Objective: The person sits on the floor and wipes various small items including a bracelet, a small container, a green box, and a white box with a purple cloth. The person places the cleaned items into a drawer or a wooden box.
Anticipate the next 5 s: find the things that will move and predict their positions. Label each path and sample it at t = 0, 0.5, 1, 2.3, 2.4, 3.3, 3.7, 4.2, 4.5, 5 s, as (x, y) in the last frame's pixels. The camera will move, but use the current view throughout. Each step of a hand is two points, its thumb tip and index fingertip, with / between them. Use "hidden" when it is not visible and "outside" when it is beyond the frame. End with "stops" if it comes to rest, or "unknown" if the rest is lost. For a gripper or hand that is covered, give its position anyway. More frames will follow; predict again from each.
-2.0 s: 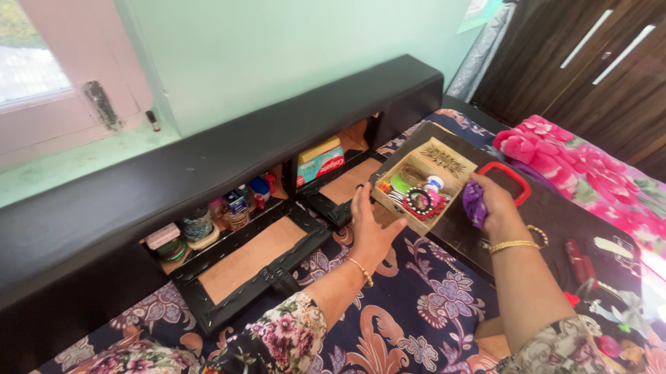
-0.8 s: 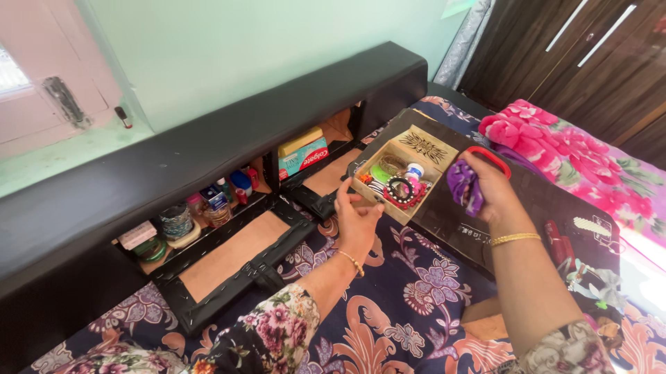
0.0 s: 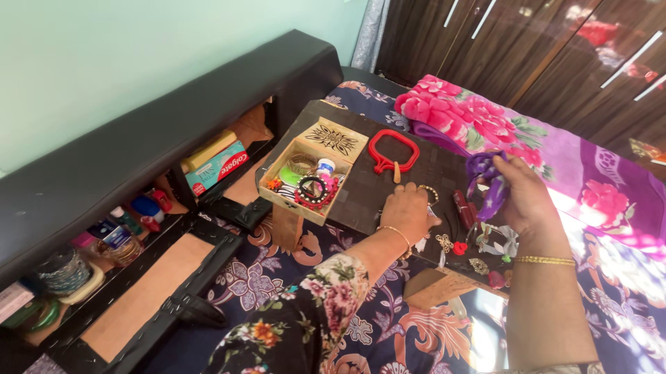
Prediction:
purple cloth: (486, 184) (466, 192) (438, 191) (459, 197) (467, 201) (477, 253) (457, 240) (407, 215) (450, 229) (487, 243)
small pink clear container: (430, 214) (385, 168) (328, 161) (310, 188) stops
gold ornate hair clip: (444, 244) (444, 244) (444, 244) (444, 244) (444, 244) (443, 245) (429, 229) (352, 198) hidden hidden
left hand: (435, 222)/(422, 202) (379, 163)/(382, 163) (336, 164)/(333, 150) (309, 168)/(296, 170) (314, 165)/(303, 154) (420, 220)/(411, 219) (394, 225)/(402, 222) (357, 206)/(361, 190) (281, 148)/(286, 141) (319, 161)/(319, 152)
right hand: (499, 157)/(491, 158) (474, 164)/(468, 167) (430, 200)/(432, 190) (445, 151)/(444, 167) (453, 155)/(452, 172) (451, 246)/(457, 242) (432, 234)/(437, 228) (377, 203)/(380, 194) (413, 200)/(417, 198) (465, 226)/(458, 218)

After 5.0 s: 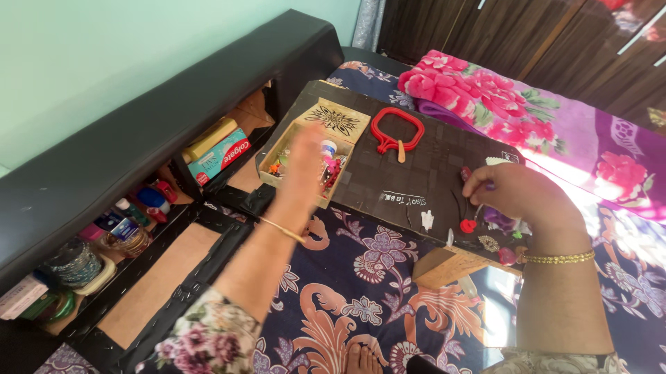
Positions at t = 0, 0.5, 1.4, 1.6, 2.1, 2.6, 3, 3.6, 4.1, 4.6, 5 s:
purple cloth: (499, 217) (512, 246) (466, 212) (449, 217) (446, 215) (389, 213) (348, 220) (344, 185) (344, 186) (348, 193) (342, 203)
white ornament hairpin: (427, 219) (429, 213) (400, 188) (400, 186) hidden hidden hidden hidden hidden hidden hidden
red flower hairpin: (467, 225) (468, 225) (433, 184) stops
left hand: (326, 140)/(326, 131) (440, 249)/(457, 239) (385, 186)/(394, 175) (396, 192)/(387, 182) (390, 181)/(388, 175) (367, 161)/(373, 162) (339, 146)/(333, 154) (318, 136)/(315, 138) (310, 124)/(306, 126) (293, 171)/(286, 164) (298, 185)/(291, 167)
right hand: (477, 201)/(469, 194) (483, 228)/(473, 214) (442, 186)/(442, 175) (427, 198)/(429, 186) (423, 191)/(429, 184) (372, 187)/(376, 172) (336, 179)/(331, 177) (328, 142)/(323, 139) (356, 137)/(351, 145) (348, 149)/(342, 157) (337, 158)/(335, 165)

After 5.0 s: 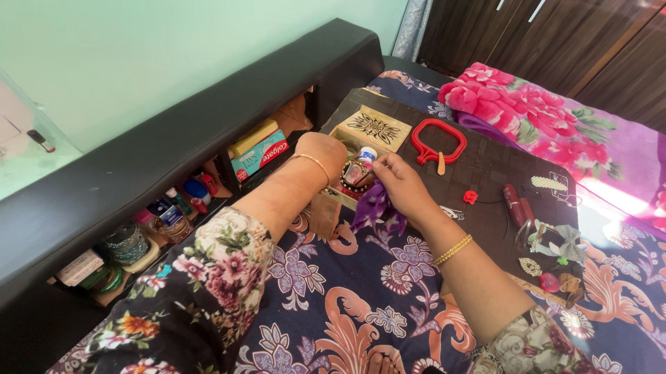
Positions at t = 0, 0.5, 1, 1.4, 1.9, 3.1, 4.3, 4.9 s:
purple cloth: (377, 209) (374, 206) (371, 206) (372, 204) (379, 198) (371, 201) (383, 228) (388, 222)
black pearl-studded hair band: (355, 179) (356, 175) (357, 173) (359, 169) (367, 164) hidden hidden hidden
red beaded bangle: (354, 187) (356, 183) (355, 180) (354, 174) (358, 163) (332, 165) (320, 153) (320, 153)
left hand: (334, 188)/(329, 169) (337, 189)/(334, 168) (332, 179)/(330, 169) (339, 165)/(335, 161) (346, 142)/(341, 141) (331, 137)/(340, 129) (337, 165)/(343, 162) (326, 169)/(332, 172)
right hand: (375, 164)/(372, 171) (377, 161)/(372, 168) (374, 161)/(369, 169) (379, 159)/(374, 166) (388, 151)/(382, 159) (363, 157)/(360, 161) (387, 171)/(381, 173) (403, 168)/(392, 166)

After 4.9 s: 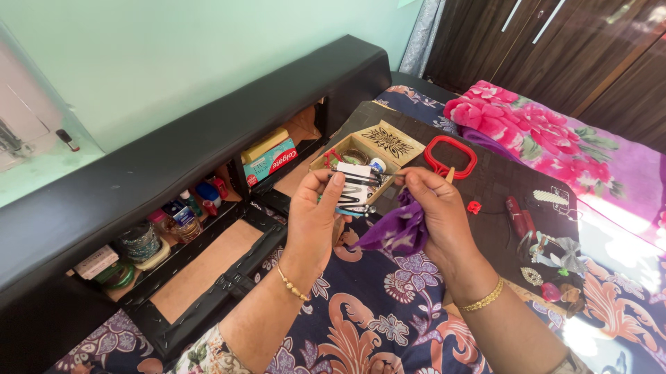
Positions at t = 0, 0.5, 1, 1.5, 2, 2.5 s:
purple cloth: (395, 229) (389, 233) (389, 241) (388, 244) (390, 232) (385, 227)
white card of black hair clips: (354, 188) (362, 194) (361, 197) (360, 197) (358, 201) (357, 202)
left hand: (338, 175)/(343, 178) (349, 182)/(351, 186) (348, 187)/(349, 175) (352, 190)/(350, 165) (355, 189)/(352, 179) (359, 187)/(357, 180)
right hand: (412, 177)/(400, 174) (403, 181)/(388, 181) (391, 193)/(376, 189) (382, 199)/(371, 192) (380, 204)/(375, 196) (374, 203)/(373, 200)

